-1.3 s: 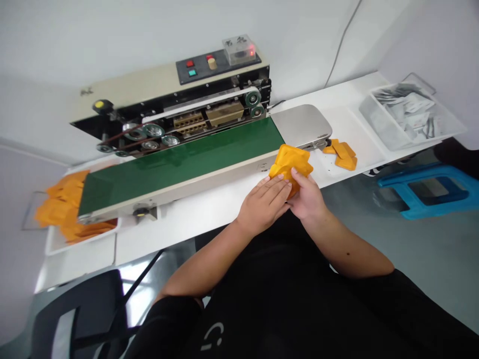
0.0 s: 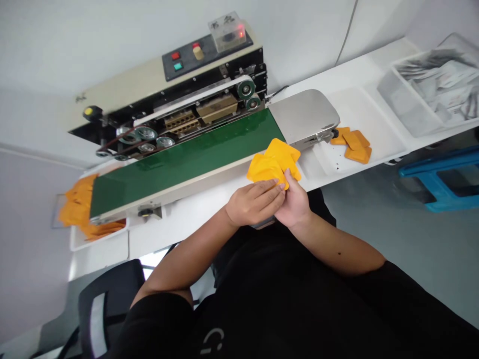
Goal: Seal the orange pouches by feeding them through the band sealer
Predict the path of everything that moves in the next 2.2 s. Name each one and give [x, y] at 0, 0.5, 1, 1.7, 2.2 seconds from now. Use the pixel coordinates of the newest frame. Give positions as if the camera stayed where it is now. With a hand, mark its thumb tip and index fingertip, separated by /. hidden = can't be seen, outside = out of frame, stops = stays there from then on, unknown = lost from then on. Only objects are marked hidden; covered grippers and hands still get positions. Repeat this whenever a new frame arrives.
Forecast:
bunch of orange pouches: [274, 164] [280, 168] [282, 170] [268, 182] [270, 182]
left hand: [275, 202]/[289, 200] [275, 204]/[289, 190] [267, 201]/[281, 195] [254, 120]/[257, 119] unknown
right hand: [285, 165]/[271, 165] [290, 173]/[276, 172] [281, 174]/[275, 171] [270, 186]/[264, 180] [274, 186]/[266, 181]

